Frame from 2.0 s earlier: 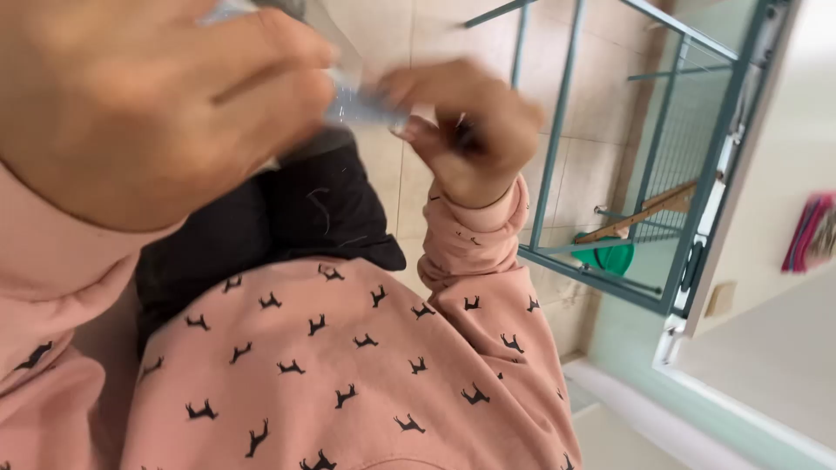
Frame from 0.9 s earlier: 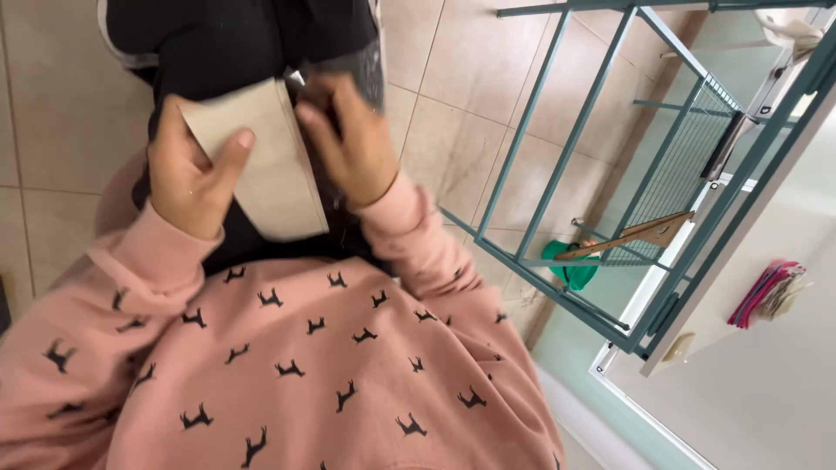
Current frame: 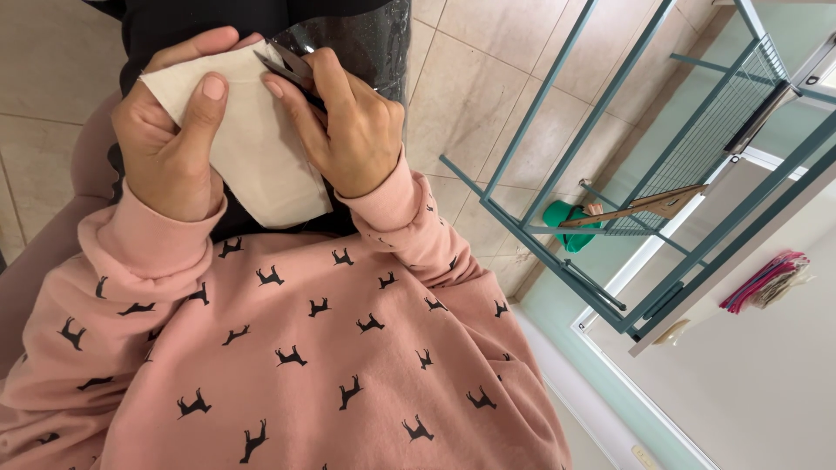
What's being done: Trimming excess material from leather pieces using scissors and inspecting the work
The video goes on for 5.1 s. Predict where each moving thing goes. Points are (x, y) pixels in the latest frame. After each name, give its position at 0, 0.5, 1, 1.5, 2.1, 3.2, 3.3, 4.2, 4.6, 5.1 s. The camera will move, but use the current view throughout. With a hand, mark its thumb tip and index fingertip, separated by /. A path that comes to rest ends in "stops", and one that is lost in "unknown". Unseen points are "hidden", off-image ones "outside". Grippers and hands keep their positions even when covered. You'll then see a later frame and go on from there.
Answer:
dark thread snips: (294, 72) (291, 79) (289, 81) (291, 73) (284, 79) (290, 66) (290, 68) (269, 79) (324, 53) (268, 59)
left hand: (220, 77)/(231, 40) (221, 80)/(231, 43) (220, 82)/(231, 46) (224, 83)/(234, 45) (224, 81)/(235, 45) (232, 85)/(236, 46) (227, 85)/(236, 46) (224, 86)/(236, 44) (217, 81)/(234, 44) (213, 72)/(221, 66)
right hand: (276, 80)/(318, 89) (271, 86)/(312, 91) (268, 89)/(306, 90) (270, 89)/(301, 86) (264, 94)/(295, 88) (263, 76)/(297, 83) (268, 85)/(301, 82) (251, 94)/(287, 88) (299, 66)/(323, 67) (244, 65)/(264, 48)

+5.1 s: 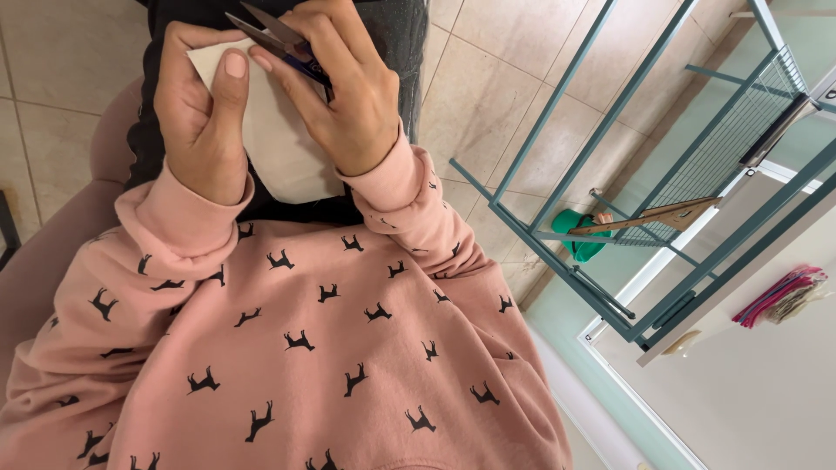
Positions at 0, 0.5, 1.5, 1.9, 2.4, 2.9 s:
cream and blue leather piece with clear plastic panel: (280, 128) (291, 129) (306, 129) (306, 125) (306, 127) (303, 132)
dark thread snips: (285, 44) (307, 63) (321, 63) (356, 81) (328, 91) (336, 63)
left hand: (230, 55)/(239, 52) (265, 52)/(259, 53) (275, 45)/(275, 50) (272, 42)/(275, 45) (278, 41)/(277, 40) (277, 50)/(280, 51)
right hand: (261, 49)/(281, 33) (342, 51)/(319, 50) (290, 57)/(302, 23) (363, 32)/(344, 37) (315, 40)/(311, 26) (305, 55)/(309, 58)

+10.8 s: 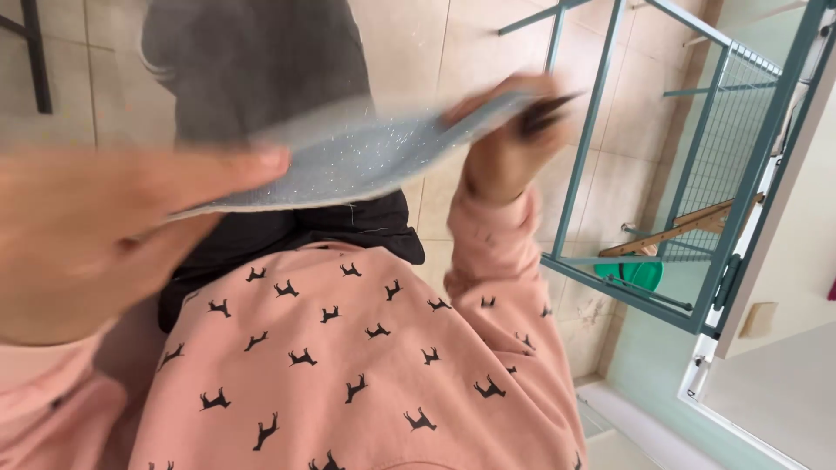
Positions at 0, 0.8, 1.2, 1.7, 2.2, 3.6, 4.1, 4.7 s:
cream and blue leather piece with clear plastic panel: (353, 157) (319, 128) (309, 129) (303, 134) (304, 133) (304, 128) stops
dark thread snips: (542, 115) (371, 100) (336, 107) (328, 105) (332, 104) (338, 98) (348, 93) (347, 93)
left hand: (214, 203)/(258, 163) (310, 113)/(307, 99) (310, 96)/(306, 96) (308, 101)/(303, 97) (304, 100)/(300, 88) (301, 96)/(305, 77) stops
right hand: (514, 105)/(513, 104) (362, 108)/(373, 90) (324, 113)/(332, 100) (322, 109)/(330, 101) (323, 110)/(329, 99) (326, 105)/(336, 98) stops

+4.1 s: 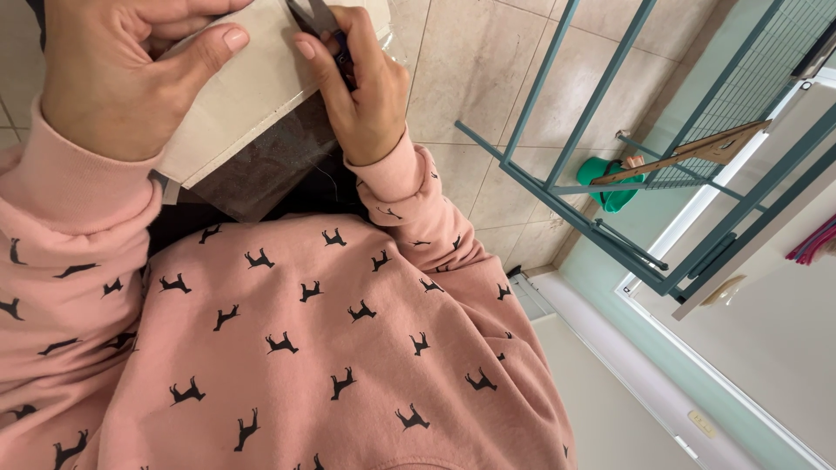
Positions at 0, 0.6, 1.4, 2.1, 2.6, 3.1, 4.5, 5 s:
dark thread snips: (323, 29) (321, 30) (303, 39) (306, 40) (303, 35) (305, 28) (314, 26) (374, 14)
right hand: (299, 45)/(315, 31) (294, 47)/(309, 29) (285, 51)/(299, 36) (287, 52)/(302, 38) (287, 50)/(300, 34) (287, 44)/(305, 33) (296, 40)/(312, 26) (344, 13)/outside

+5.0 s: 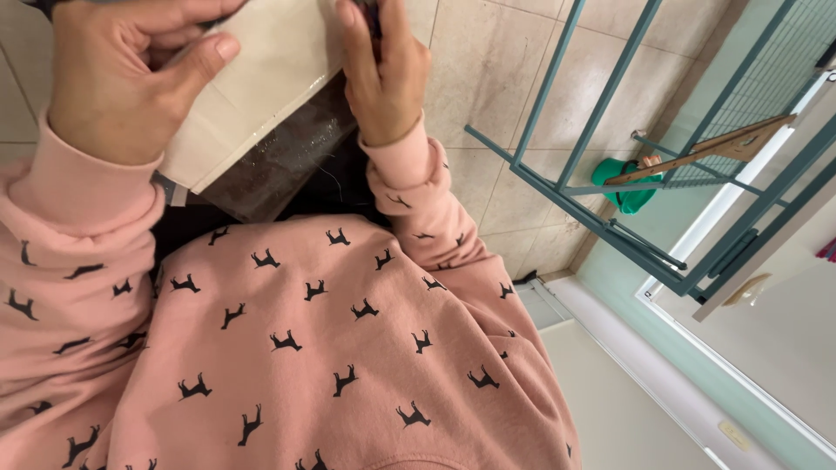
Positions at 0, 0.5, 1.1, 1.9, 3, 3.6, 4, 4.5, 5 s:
cream and blue leather piece with clear plastic panel: (265, 81) (281, 88) (283, 86) (278, 87) stops
dark thread snips: (370, 16) (363, 2) (346, 10) (343, 9) (337, 8) (337, 7) (323, 25) (330, 26) (344, 9)
left hand: (236, 39)/(241, 5) (249, 67)/(236, 11) (290, 3)/outside (281, 8)/(276, 3) (280, 10)/outside (280, 10)/outside (281, 7)/outside (279, 22)/outside (279, 23)/(272, 3)
right hand: (340, 16)/(344, 1) (357, 11)/(351, 25) (334, 33)/(344, 48) (352, 18)/(337, 32) (344, 16)/(333, 33) (344, 16)/(322, 9) (328, 24)/(329, 59) (339, 23)/(332, 51) (358, 6)/(342, 31)

